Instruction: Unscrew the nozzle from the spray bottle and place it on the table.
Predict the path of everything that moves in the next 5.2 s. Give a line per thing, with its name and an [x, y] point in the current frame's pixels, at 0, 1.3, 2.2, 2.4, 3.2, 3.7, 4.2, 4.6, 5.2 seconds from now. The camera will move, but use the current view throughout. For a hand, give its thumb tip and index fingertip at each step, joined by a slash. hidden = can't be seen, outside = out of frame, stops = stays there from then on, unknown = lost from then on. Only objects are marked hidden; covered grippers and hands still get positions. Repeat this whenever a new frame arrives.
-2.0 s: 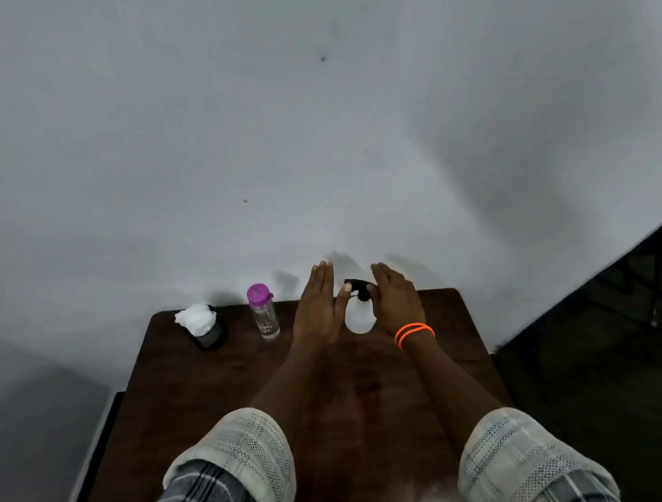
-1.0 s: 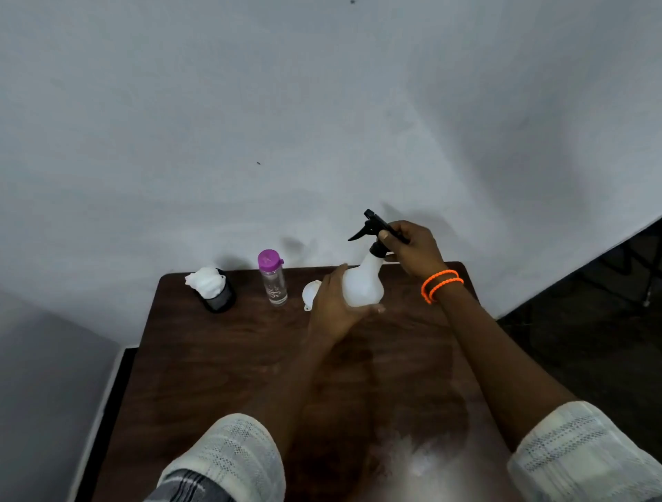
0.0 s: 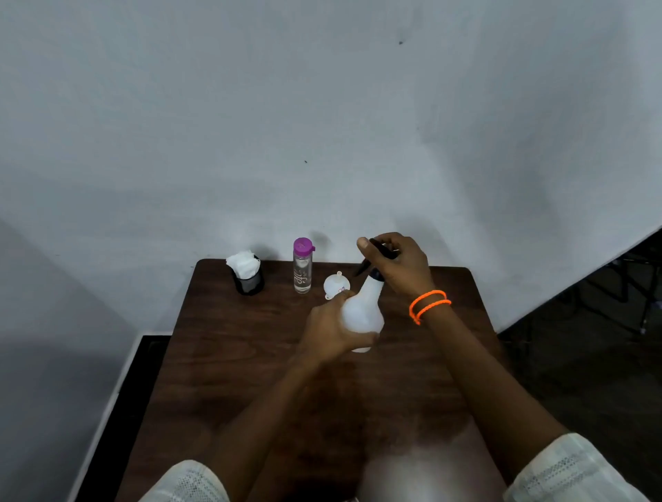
white plastic spray bottle body: [362, 317] [348, 325] [343, 322] [344, 322] [338, 325] [338, 335] [336, 346] [339, 348] [330, 346]
black spray nozzle with tube: [379, 254] [358, 262] [368, 265] [366, 267] [362, 266] [383, 251] [408, 238] [412, 247] [416, 253]
left hand: [377, 335]/[358, 296] [359, 347]/[341, 305] [353, 345]/[336, 299] [355, 345]/[337, 300] [350, 351]/[333, 307] [348, 361]/[335, 315] [342, 374]/[335, 324] [345, 374]/[337, 324] [334, 374]/[325, 323]
right hand: [359, 240]/[369, 250] [356, 272]/[364, 254] [378, 268]/[371, 254] [366, 260]/[366, 256] [346, 276]/[366, 255] [372, 258]/[390, 237] [397, 236]/[416, 226] [401, 246]/[411, 235] [407, 252]/[415, 241]

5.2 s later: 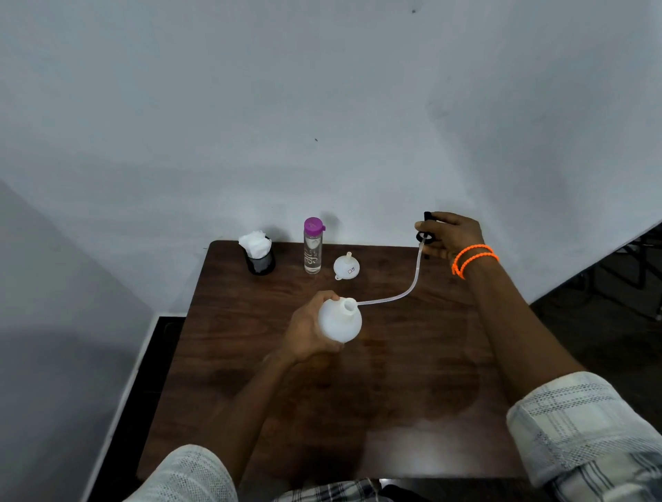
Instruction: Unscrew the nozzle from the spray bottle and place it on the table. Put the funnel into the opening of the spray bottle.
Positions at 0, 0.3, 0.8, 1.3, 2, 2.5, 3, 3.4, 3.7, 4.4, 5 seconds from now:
white plastic spray bottle body: [340, 320] [338, 321] [330, 323] [325, 325] [330, 332] stops
black spray nozzle with tube: [426, 229] [422, 233] [419, 239] [403, 283] [373, 312] [368, 318] [371, 323] stops
white plastic funnel: [346, 266] [346, 266] [346, 266] [346, 266] [346, 266] [346, 266] [346, 266] [346, 265] [346, 267] [351, 259] [329, 285]
left hand: [345, 347]/[336, 298] [344, 348]/[334, 300] [340, 348]/[327, 303] [332, 347]/[319, 307] [336, 354]/[317, 310] [288, 343]/[294, 318] [316, 293]/[323, 282] [338, 279]/[341, 274] [336, 279]/[339, 269] [332, 259]/[339, 268] [316, 275]/[316, 280]
right hand: [417, 228]/[425, 218] [410, 232]/[420, 222] [408, 237]/[416, 228] [387, 283]/[404, 273] [363, 311]/[375, 299] [353, 318]/[370, 303] [367, 286]/[370, 288] [361, 270]/[357, 267] [360, 270]/[356, 269] [365, 265]/[358, 251] [344, 278]/[336, 278]

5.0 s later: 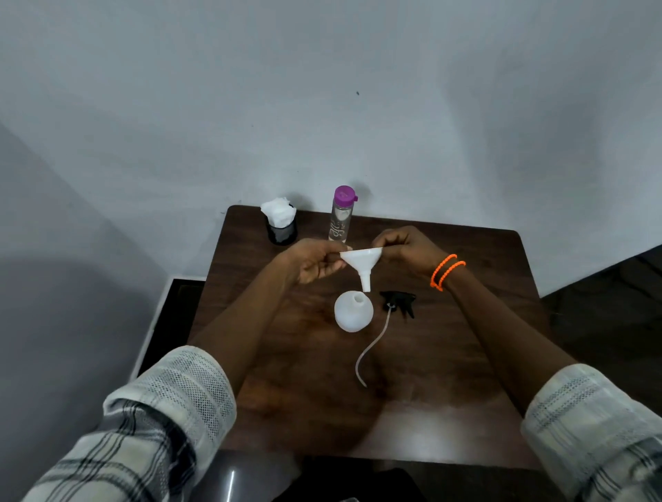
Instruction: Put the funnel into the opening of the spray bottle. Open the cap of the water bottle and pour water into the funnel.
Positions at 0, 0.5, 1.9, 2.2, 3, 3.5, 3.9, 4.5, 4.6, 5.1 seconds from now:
white plastic funnel: [363, 263] [358, 271] [362, 287] stops
clear water bottle: [340, 221] [340, 221] [340, 221] [340, 221] [349, 222] [376, 210] [393, 224] [398, 232] [399, 234] [398, 250]
purple bottle cap: [344, 196] [344, 196] [344, 196] [344, 196] [347, 187] [372, 157] [389, 156] [394, 163] [391, 166] [392, 189]
left hand: [348, 251]/[347, 256] [349, 277]/[337, 260] [326, 252]/[329, 278] [335, 232]/[332, 243] [359, 208]/[350, 199] [379, 165]/[371, 164] [395, 156]/[408, 142] [422, 170]/[391, 154] [423, 168]/[387, 163] [410, 208]/[398, 177]
right hand: [381, 256]/[372, 256] [378, 277]/[376, 259] [382, 266]/[381, 272] [364, 254]/[369, 249] [349, 228]/[350, 210] [372, 210]/[374, 189] [396, 219]/[382, 203] [394, 234]/[397, 212] [393, 237]/[397, 214] [391, 255]/[396, 224]

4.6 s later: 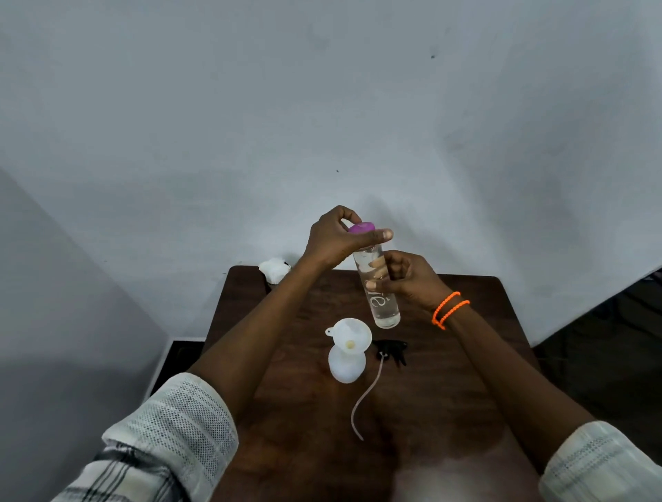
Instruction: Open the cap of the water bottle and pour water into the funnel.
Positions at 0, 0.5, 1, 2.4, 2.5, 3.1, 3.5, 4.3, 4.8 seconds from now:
clear water bottle: [378, 285] [378, 299] [380, 302] [386, 295] [387, 295] [385, 296] [389, 298] [397, 310] [397, 329]
purple bottle cap: [362, 229] [365, 248] [365, 252] [378, 247] [378, 247] [375, 247] [373, 245] [321, 284] [304, 340]
left hand: [387, 230]/[360, 226] [380, 262]/[369, 237] [381, 264]/[376, 228] [386, 247]/[385, 228] [379, 261]/[385, 230] [385, 256]/[388, 229] [386, 259]/[380, 236] [320, 276]/[329, 272] [323, 321]/[318, 330]
right hand: [371, 287]/[374, 267] [369, 303]/[373, 276] [373, 307]/[375, 281] [379, 300]/[384, 273] [380, 300]/[385, 274] [378, 302]/[383, 276] [380, 307]/[386, 281] [392, 326]/[395, 295] [393, 347]/[393, 311]

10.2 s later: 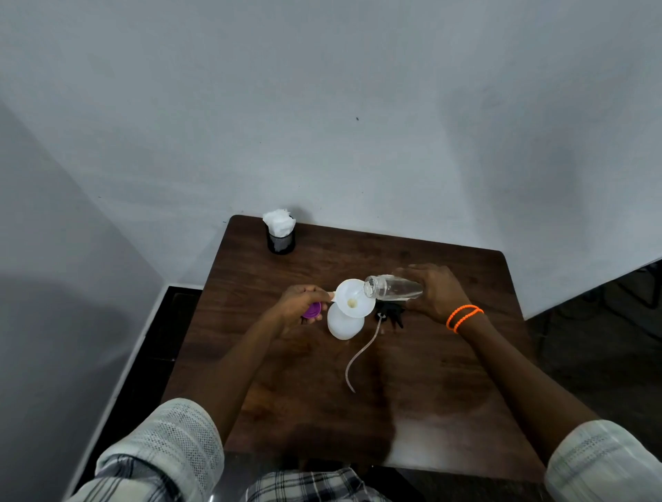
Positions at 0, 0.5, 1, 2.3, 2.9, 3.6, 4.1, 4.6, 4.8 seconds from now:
clear water bottle: [407, 288] [407, 288] [409, 288] [411, 287] [414, 286] [414, 284] [417, 283] stops

